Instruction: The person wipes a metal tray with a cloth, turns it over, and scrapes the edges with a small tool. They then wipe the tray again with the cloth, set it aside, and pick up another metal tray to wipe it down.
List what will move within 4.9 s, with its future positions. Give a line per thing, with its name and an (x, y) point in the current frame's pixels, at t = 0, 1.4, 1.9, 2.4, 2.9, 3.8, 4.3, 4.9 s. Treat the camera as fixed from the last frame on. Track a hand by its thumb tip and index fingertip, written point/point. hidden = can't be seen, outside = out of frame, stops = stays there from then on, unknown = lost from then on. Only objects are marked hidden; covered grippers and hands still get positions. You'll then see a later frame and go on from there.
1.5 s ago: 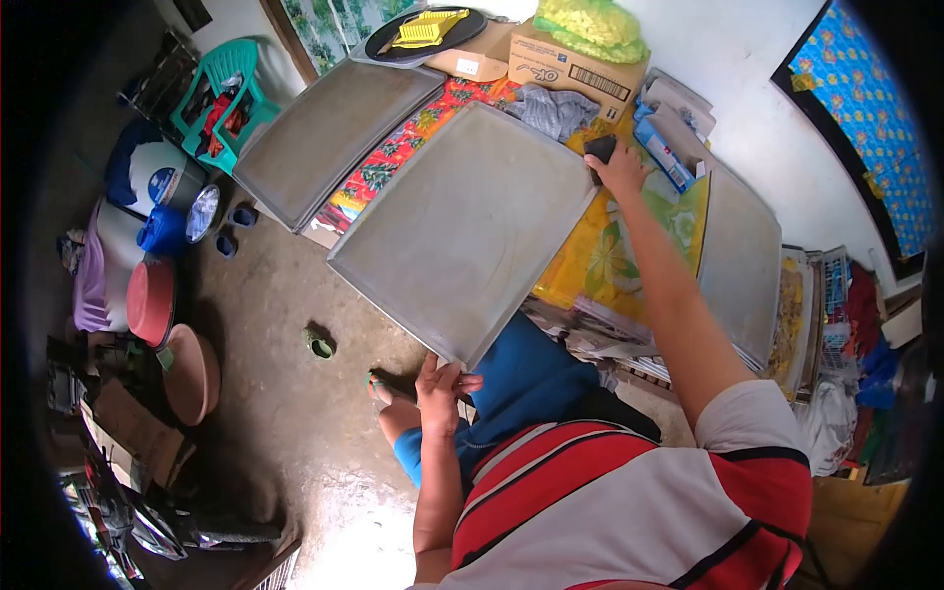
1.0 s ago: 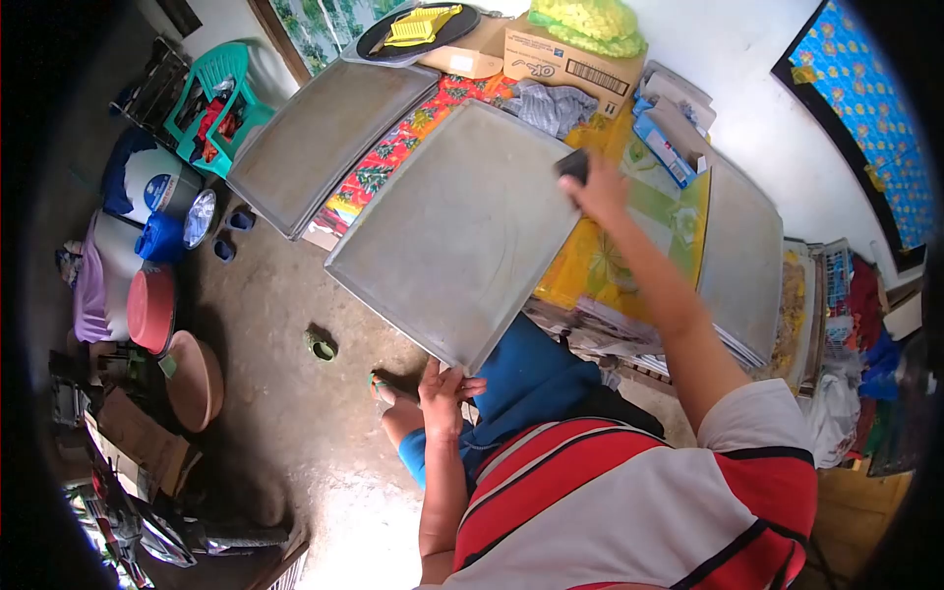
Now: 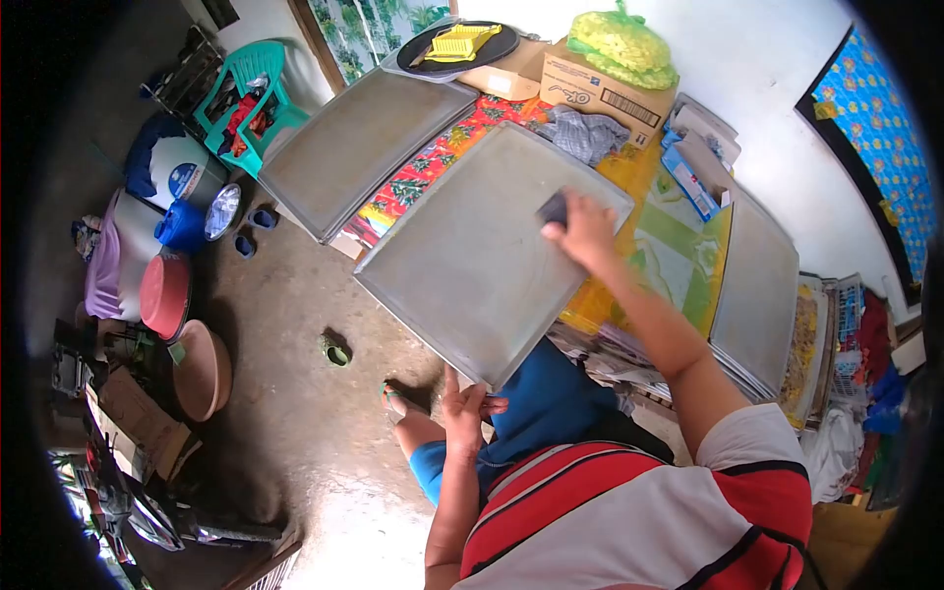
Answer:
rectangular metal tray: (491, 248) (481, 250) (471, 251) (475, 254) (472, 257) (477, 254) (481, 250) (476, 242)
small black scraper: (555, 209) (375, 248) hidden hidden hidden hidden (455, 211) (520, 129)
right hand: (547, 230)/(568, 191) (384, 269)/(374, 226) (381, 335)/(377, 337) (403, 292)/(391, 294) (348, 279)/(349, 274) (361, 327)/(347, 321) (459, 192)/(462, 179) (508, 129)/(524, 105)

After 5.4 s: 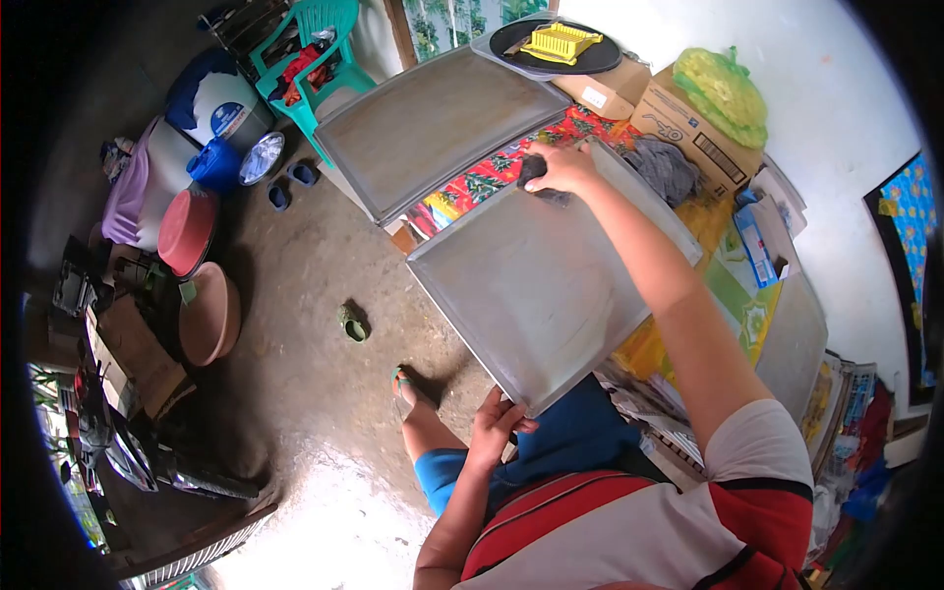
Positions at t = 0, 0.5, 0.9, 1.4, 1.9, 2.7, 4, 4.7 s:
small black scraper: (533, 171) (440, 227) (383, 280) (504, 220) (592, 183) (586, 168) hidden (616, 149)
right hand: (530, 191)/(532, 156) (446, 245)/(440, 205) (394, 277)/(383, 241) (439, 309)/(428, 308) (586, 168)/(614, 156) (582, 156)/(602, 145) (410, 324)/(399, 327) (627, 144)/(635, 138)

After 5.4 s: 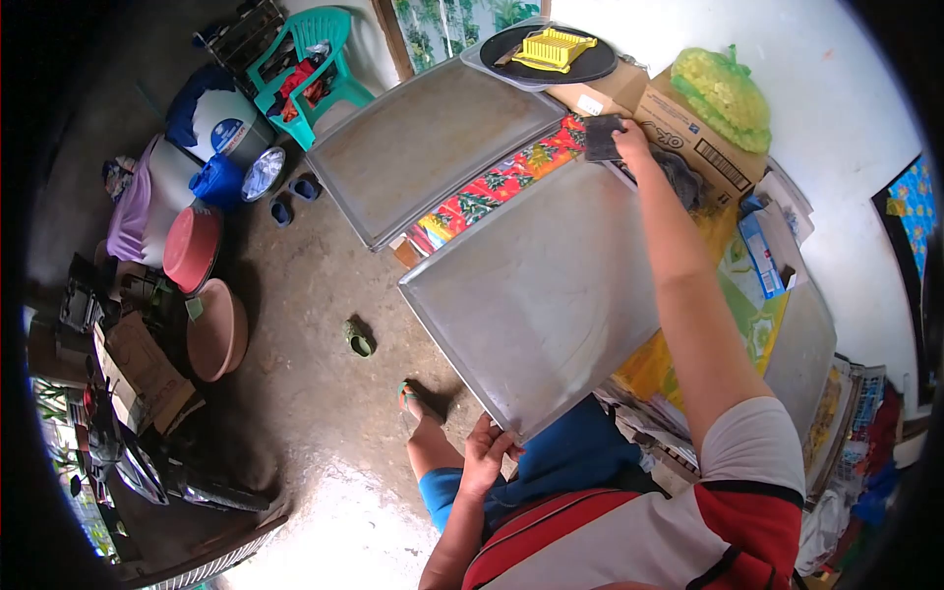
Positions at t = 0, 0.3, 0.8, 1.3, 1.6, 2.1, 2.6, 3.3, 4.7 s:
rectangular metal tray: (537, 288) (539, 289) (543, 289) (546, 292) (548, 298) (562, 299) (561, 295) (545, 298) (550, 292)
small black scraper: (602, 139) (600, 142) (547, 170) (417, 273) (478, 293) (715, 316) (716, 319) stops
gray cloth: (677, 180) (677, 180) (677, 180) (677, 180) (677, 180) (677, 180) (667, 183) (609, 188) (612, 186)
left hand: (511, 434)/(508, 411) (508, 435)/(507, 413) (505, 433)/(507, 415) (506, 432)/(506, 414) (507, 436)/(506, 416) (504, 437)/(481, 391) (495, 437)/(475, 395) (480, 406)/(447, 370) (480, 367)/(453, 353)
right hand: (611, 129)/(618, 120) (611, 133)/(617, 126) (561, 162)/(567, 152) (433, 255)/(434, 241) (488, 273)/(492, 254) (727, 303)/(728, 293) (664, 182)/(698, 162) (575, 186)/(601, 161) (588, 172)/(598, 165)

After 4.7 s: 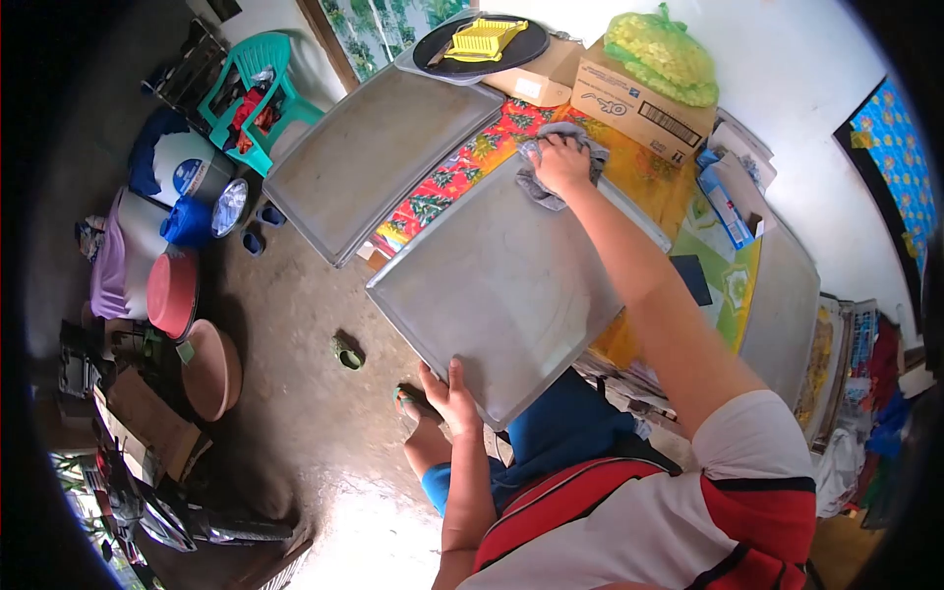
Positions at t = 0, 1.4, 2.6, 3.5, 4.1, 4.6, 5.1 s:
gray cloth: (558, 164) (472, 386) (573, 257) (553, 193) (495, 190) (347, 377) (441, 269)
left hand: (454, 361)/(427, 351) (408, 349)/(406, 334) (484, 415)/(461, 373) (474, 419)/(452, 386) (478, 398)/(447, 368) (473, 393)/(463, 374) (425, 402)/(471, 386)
right hand: (533, 154)/(542, 145) (451, 346)/(449, 330) (553, 282)/(588, 226) (544, 186)/(569, 150) (476, 198)/(487, 174) (330, 374)/(327, 349) (411, 261)/(416, 226)

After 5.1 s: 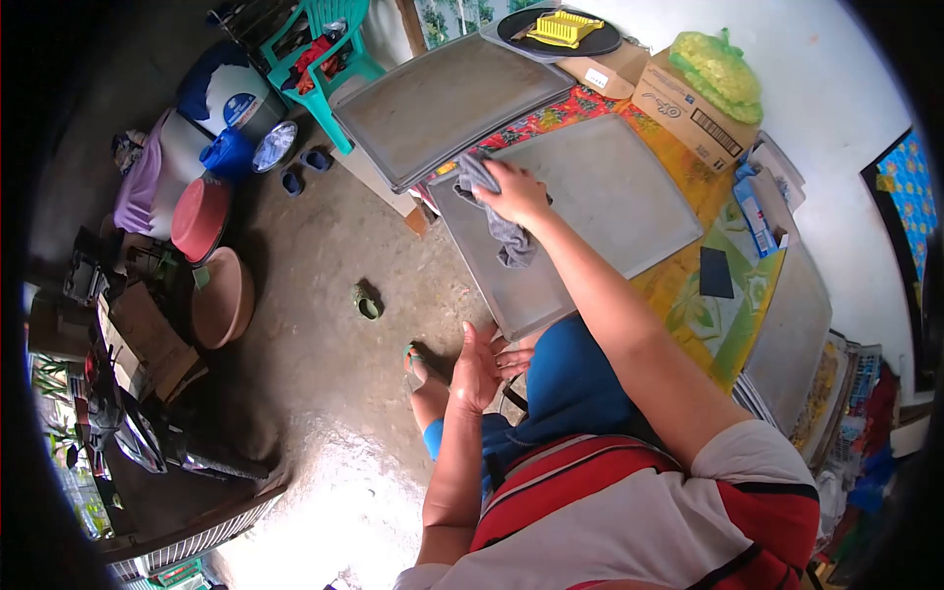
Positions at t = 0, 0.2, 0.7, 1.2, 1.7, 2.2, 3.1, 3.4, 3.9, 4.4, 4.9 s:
rectangular metal tray: (563, 217) (563, 219) (569, 225) (569, 225) (567, 214) (569, 201) (584, 223) (579, 225) (587, 227) stops
gray cloth: (497, 211) (471, 235) (416, 316) (401, 287) (481, 233) (581, 171) (651, 259) (556, 325) (456, 337) (578, 191) (589, 231)
left hand: (463, 322)/(506, 323) (448, 322)/(508, 318) (400, 332)/(426, 301) (431, 344)/(443, 317) (467, 271)/(469, 270) (481, 261)/(493, 269) (480, 261)/(491, 271) (476, 257)/(488, 273) (382, 259)/(377, 246) (470, 357)/(453, 342) (464, 322)/(493, 314)
right hand: (476, 192)/(486, 164) (471, 249)/(471, 218) (423, 330)/(421, 296) (412, 298)/(414, 259) (447, 219)/(438, 195) (584, 144)/(587, 131) (675, 242)/(681, 245) (565, 312)/(574, 305) (450, 309)/(454, 295) (618, 156)/(625, 142) (566, 249)/(589, 219)

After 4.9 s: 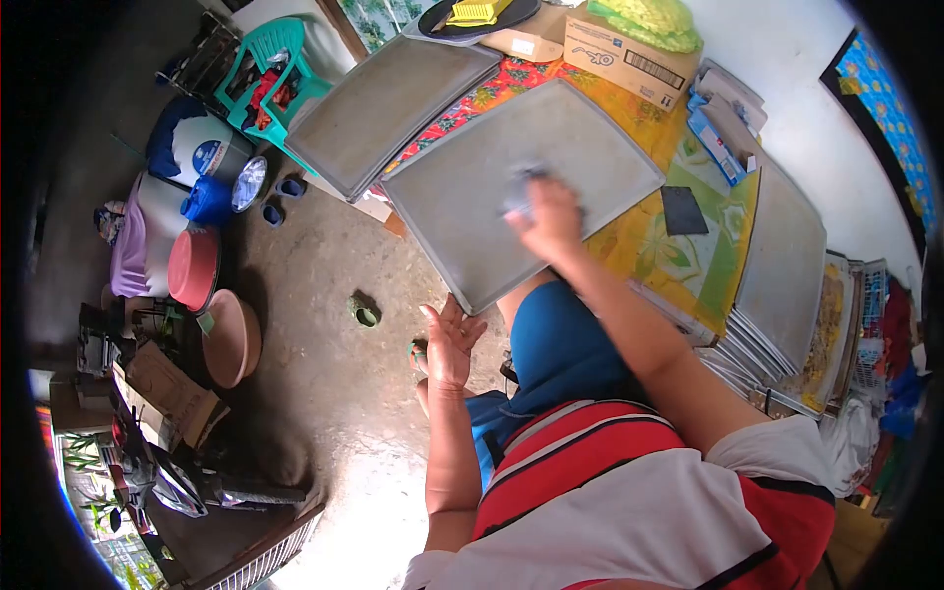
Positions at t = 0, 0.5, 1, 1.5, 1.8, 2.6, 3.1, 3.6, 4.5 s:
rectangular metal tray: (519, 187) (517, 187) (506, 181) (509, 165) (497, 175) (499, 172) (508, 171) (522, 188) (513, 187)
gray cloth: (531, 195) (456, 182) (579, 134) (355, 284) (405, 196) (548, 106) (607, 127) (633, 224) (605, 184)
left hand: (421, 306)/(457, 294) (407, 331)/(419, 324) (469, 299)/(447, 282) (476, 302)/(470, 287) (456, 291)/(446, 281) (455, 271)/(451, 268) (452, 271)/(447, 270) (450, 270)/(445, 266) (452, 289)/(429, 274)
right hand: (512, 217)/(529, 183) (467, 159)/(488, 138) (566, 129)/(600, 105) (366, 289)/(349, 275) (402, 199)/(397, 170) (525, 105)/(534, 91) (590, 117)/(594, 111) (612, 216)/(618, 207) (601, 163)/(621, 142)

